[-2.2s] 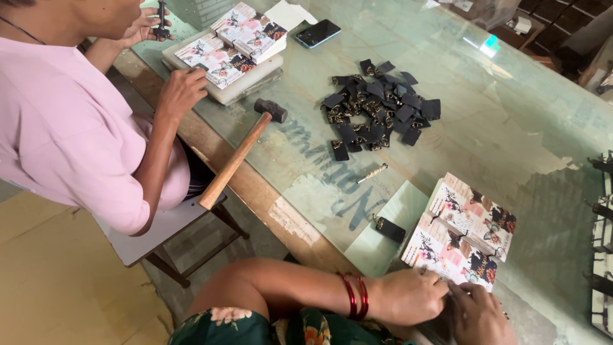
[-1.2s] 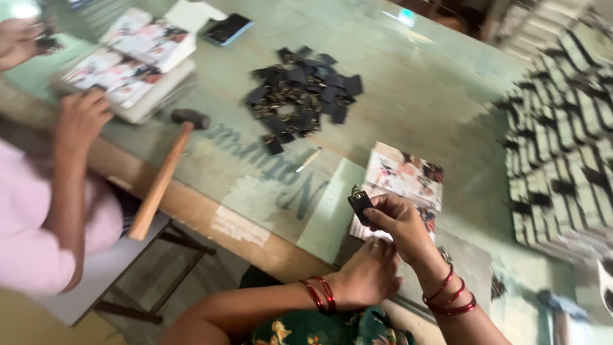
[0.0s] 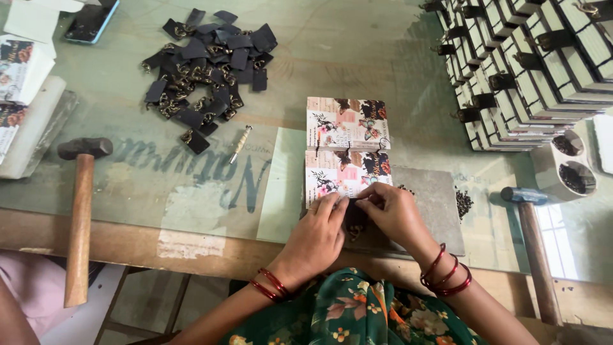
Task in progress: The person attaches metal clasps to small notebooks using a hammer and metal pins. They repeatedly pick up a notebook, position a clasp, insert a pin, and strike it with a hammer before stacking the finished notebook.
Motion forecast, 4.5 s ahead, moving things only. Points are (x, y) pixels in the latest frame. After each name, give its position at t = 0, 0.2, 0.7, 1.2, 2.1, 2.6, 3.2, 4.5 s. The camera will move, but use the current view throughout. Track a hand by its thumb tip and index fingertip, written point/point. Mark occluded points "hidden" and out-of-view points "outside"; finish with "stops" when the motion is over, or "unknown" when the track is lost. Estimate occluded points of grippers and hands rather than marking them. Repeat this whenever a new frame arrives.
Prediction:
left hand: (342, 230)/(343, 200) (344, 231)/(344, 199) (343, 231)/(346, 197) (344, 229)/(355, 195) (339, 231)/(353, 207) stops
right hand: (360, 204)/(362, 198) (358, 203)/(360, 198) (433, 210)/(433, 205) (419, 199)/(416, 191) (365, 202)/(364, 197) (354, 202)/(352, 198) (368, 192)/(371, 189) (426, 208)/(424, 203)

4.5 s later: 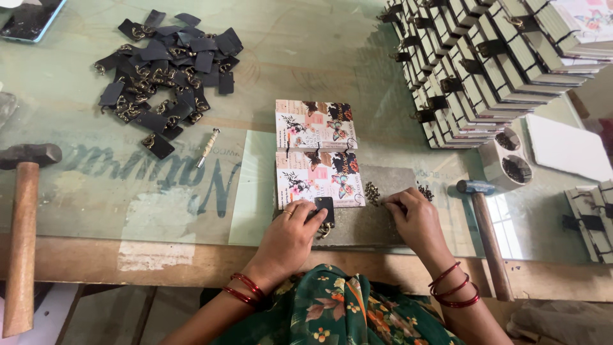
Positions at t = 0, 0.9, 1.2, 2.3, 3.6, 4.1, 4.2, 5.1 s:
blue-headed hammer: (487, 230) (487, 230) (487, 230) (482, 209) (363, 215) (366, 226) stops
left hand: (312, 230)/(324, 211) (312, 230)/(323, 212) (312, 233)/(323, 214) (319, 234)/(319, 220) (314, 239)/(317, 224) (313, 239)/(316, 224) (313, 238)/(316, 224) (309, 235)/(312, 216)
right hand: (389, 204)/(387, 200) (335, 200)/(334, 197) (332, 201)/(333, 197) (473, 226)/(486, 208) (369, 241)/(358, 203) (375, 247)/(371, 213) (373, 250)/(367, 214) (367, 250)/(364, 214)

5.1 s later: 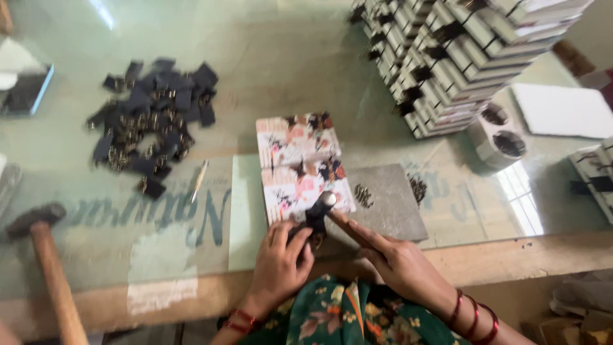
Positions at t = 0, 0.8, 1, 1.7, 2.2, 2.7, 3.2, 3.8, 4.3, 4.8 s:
floral butterfly notebook: (303, 166) (303, 166) (304, 163) (310, 221) (529, 23) outside outside hidden hidden outside
black leather tab with metal clasp: (316, 225) (315, 222) (314, 219) (431, 121) outside hidden hidden hidden hidden hidden
blue-headed hammer: (354, 230) (478, 191) stops
floral butterfly notebook: (304, 79) (304, 79) (304, 79) (304, 79) (304, 79) (304, 79) (304, 79) (297, 76) (323, 71) (325, 63)
left hand: (308, 248)/(308, 228) (315, 233)/(305, 212) (309, 227)/(302, 209) (282, 223)/(283, 216) (290, 184)/(291, 158) (159, 174)/(169, 161) (307, 206)/(313, 199) (314, 228)/(309, 211) (314, 224)/(308, 207) (275, 114)/(276, 109)
right hand: (368, 254)/(358, 218) (355, 174)/(362, 160) (329, 168)/(340, 155) (381, 221)/(376, 191) (567, 97)/(592, 47) outside outside (282, 96)/(286, 63) (336, 65)/(346, 57) (371, 70)/(369, 74)

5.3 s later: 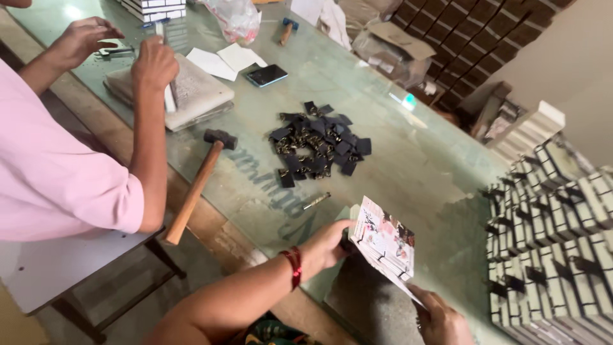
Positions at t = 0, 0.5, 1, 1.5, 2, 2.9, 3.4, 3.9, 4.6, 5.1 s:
floral butterfly notebook: (385, 244) (377, 264) (379, 269) (406, 264) (410, 261) (404, 250) (418, 262) (418, 262) (410, 255) (407, 254)
black leather tab with metal clasp: (346, 245) (344, 253) (341, 263) stops
left hand: (353, 221)/(364, 219) (342, 293)/(361, 252) (346, 321)/(368, 310) (387, 286)/(396, 281) (411, 254)/(410, 248) (417, 262)/(425, 256) (419, 268)/(417, 264) (420, 266)/(421, 262) (421, 262)/(422, 256) (421, 264)/(424, 260)
right hand: (416, 307)/(409, 281) (408, 337)/(400, 311) outside outside (432, 300)/(441, 299) (418, 265)/(437, 263) outside outside (427, 278)/(435, 273) (426, 275)/(434, 272)

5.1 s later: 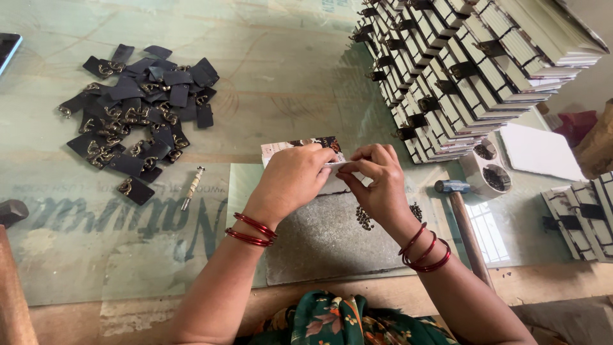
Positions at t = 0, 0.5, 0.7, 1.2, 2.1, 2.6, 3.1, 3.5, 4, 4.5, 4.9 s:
floral butterfly notebook: (314, 165) (313, 165) (307, 166) (301, 189) stops
black leather tab with metal clasp: (253, 241) (253, 241) (253, 241) (253, 241) (253, 241) (265, 246) (313, 256) (313, 257) (315, 258) (320, 262) (319, 263)
left hand: (330, 169)/(331, 163) (328, 172)/(334, 164) (328, 186)/(329, 181) (297, 272)/(303, 247) (322, 277)/(307, 244) (321, 287)/(307, 253) (300, 271)/(299, 244) (302, 277)/(304, 242) (302, 274)/(304, 242) (309, 272)/(312, 238) (311, 271)/(312, 238)
right hand: (341, 175)/(345, 167) (341, 174)/(353, 157) (342, 185)/(342, 179) (326, 274)/(320, 247) (305, 236)/(300, 228) (262, 247)/(257, 241) (326, 258)/(316, 251) (323, 265)/(313, 253) (380, 237)/(375, 227) (375, 230)/(372, 223) (375, 229)/(375, 223)

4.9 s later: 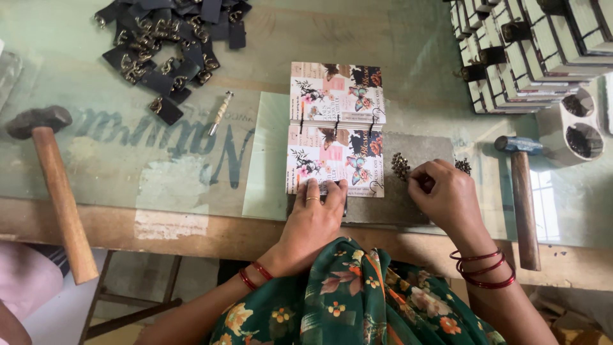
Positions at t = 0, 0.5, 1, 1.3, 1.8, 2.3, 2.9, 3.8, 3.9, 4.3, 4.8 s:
blue-headed hammer: (523, 196) (523, 196) (523, 196) (523, 196) (523, 196) (523, 196) (523, 196) (523, 196) (523, 196) (525, 191) (403, 211)
left hand: (335, 214)/(341, 180) (323, 218)/(334, 196) (325, 219)/(335, 199) (323, 223)/(333, 202) (323, 219)/(333, 200) (323, 217)/(333, 197) (324, 217)/(335, 199) (324, 220)/(335, 201) (324, 219)/(335, 201) (327, 223)/(333, 208) (338, 231)/(333, 209)
right hand: (413, 181)/(414, 174) (351, 183)/(349, 179) (340, 184)/(337, 178) (337, 184)/(338, 174) (417, 168)/(417, 163) (414, 168)/(415, 163) (357, 187)/(357, 183) (350, 183)/(358, 175) (368, 184)/(375, 177) (515, 203)/(543, 178) (423, 239)/(425, 198)

